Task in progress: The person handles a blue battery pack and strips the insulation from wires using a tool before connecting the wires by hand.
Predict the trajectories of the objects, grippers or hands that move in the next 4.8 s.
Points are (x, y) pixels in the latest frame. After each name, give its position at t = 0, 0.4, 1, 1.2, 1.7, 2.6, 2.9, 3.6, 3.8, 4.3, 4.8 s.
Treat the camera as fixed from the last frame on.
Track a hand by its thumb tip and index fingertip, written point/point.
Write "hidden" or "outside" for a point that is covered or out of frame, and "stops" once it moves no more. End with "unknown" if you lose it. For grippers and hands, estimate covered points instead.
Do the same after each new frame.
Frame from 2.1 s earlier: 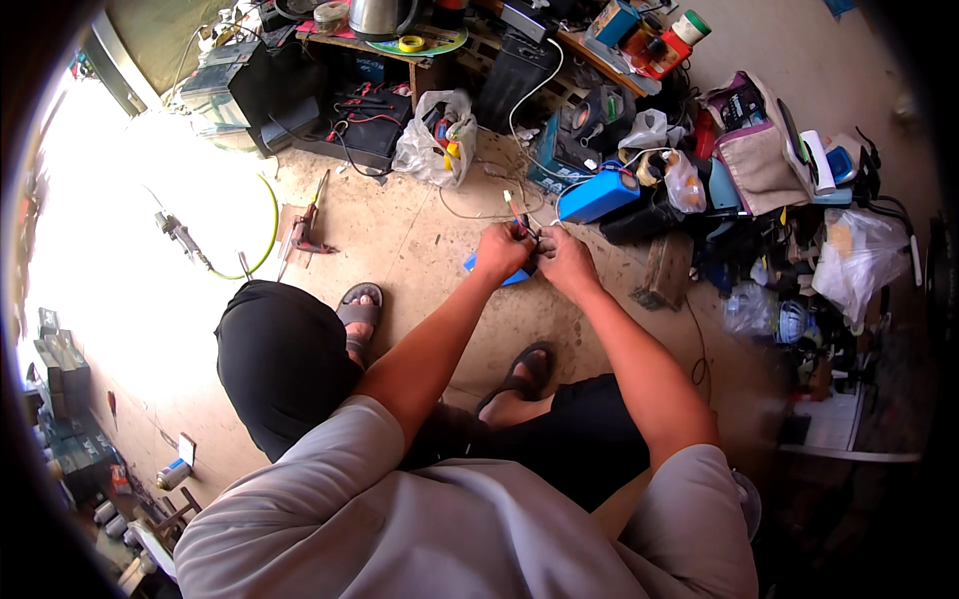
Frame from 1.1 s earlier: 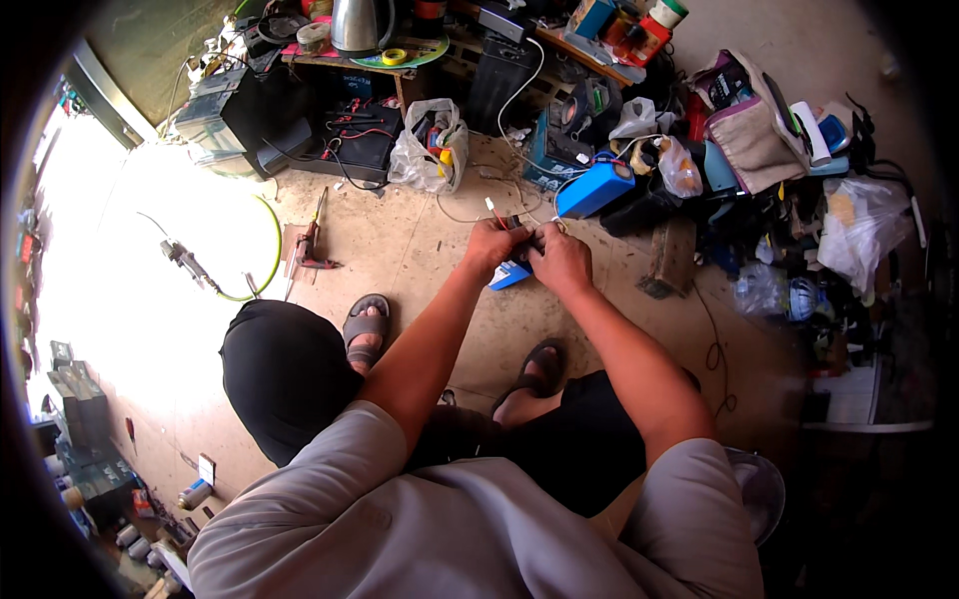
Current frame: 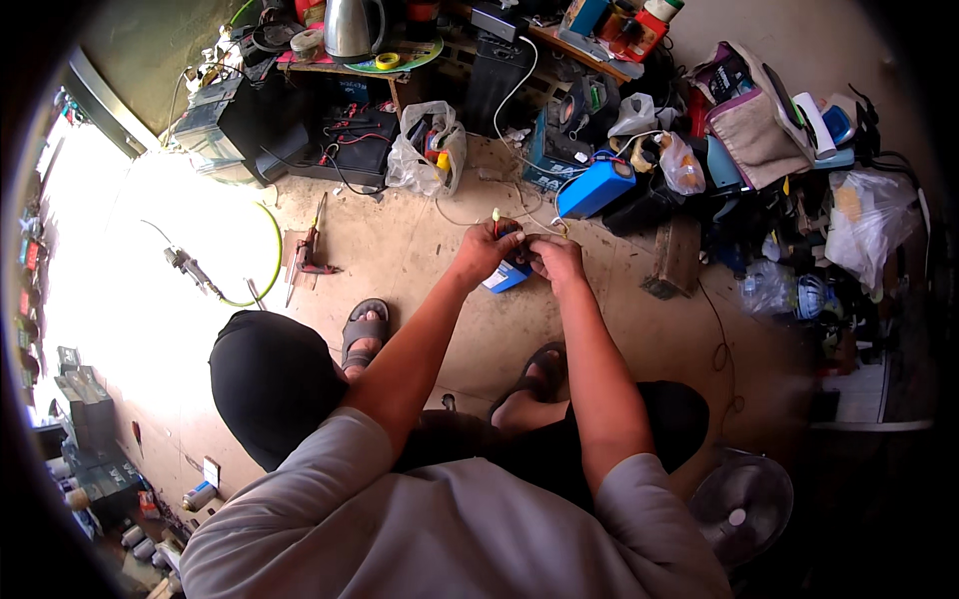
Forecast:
left hand: (522, 236)/(522, 234) (527, 228)/(521, 233) (522, 227)/(520, 237) (531, 230)/(531, 236) (541, 243)/(541, 241) (520, 226)/(516, 236) (521, 227)/(515, 236) (527, 227)/(528, 235) stops
right hand: (533, 241)/(527, 239) (534, 246)/(531, 236) (531, 248)/(534, 240) (534, 246)/(538, 240) (553, 233)/(552, 232) (532, 256)/(532, 241) (525, 252)/(527, 240) (542, 240)/(543, 235) (551, 237)/(552, 233) (547, 234)/(544, 230) (529, 247)/(525, 238)

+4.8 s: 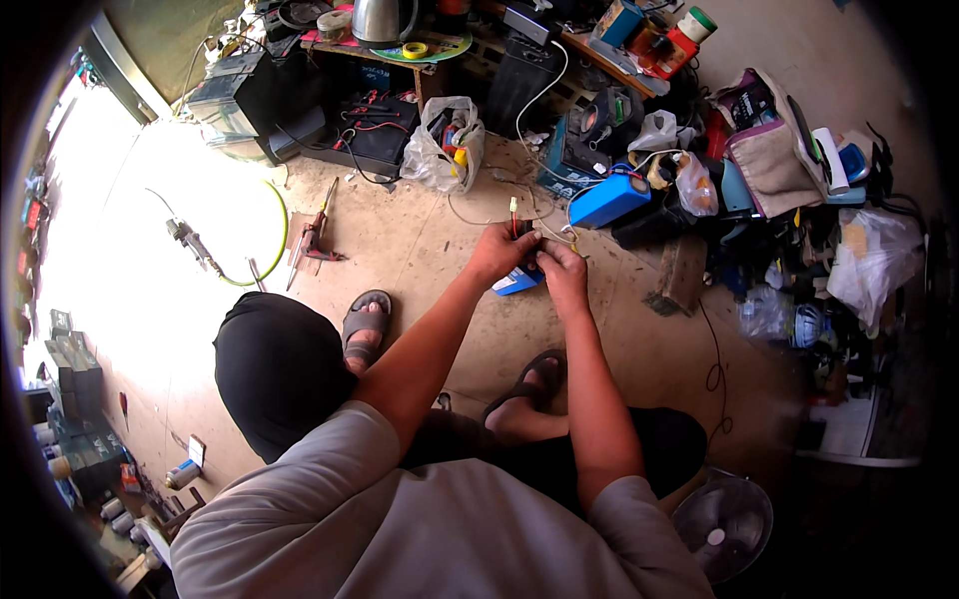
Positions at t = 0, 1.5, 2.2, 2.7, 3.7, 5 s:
right hand: (539, 253)/(535, 243) (561, 248)/(561, 245) (542, 255)/(535, 249) (538, 256)/(543, 240) (579, 238)/(581, 236) (545, 246)/(545, 240)

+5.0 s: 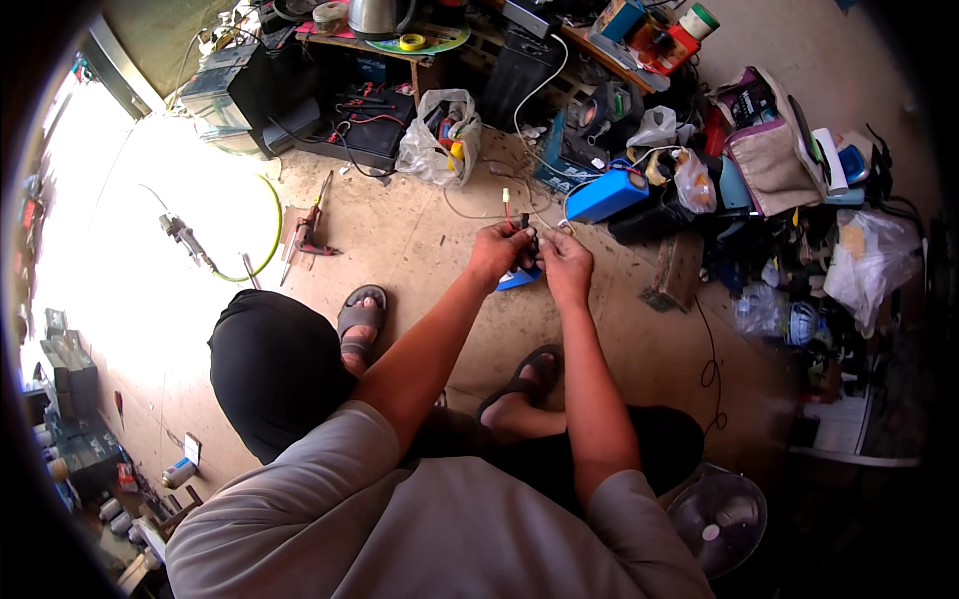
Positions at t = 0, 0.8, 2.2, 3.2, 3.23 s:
right hand: (543, 242)/(543, 235) (542, 249)/(544, 238) (535, 250)/(540, 228) (577, 224)/(577, 225) (580, 222)/(580, 222)

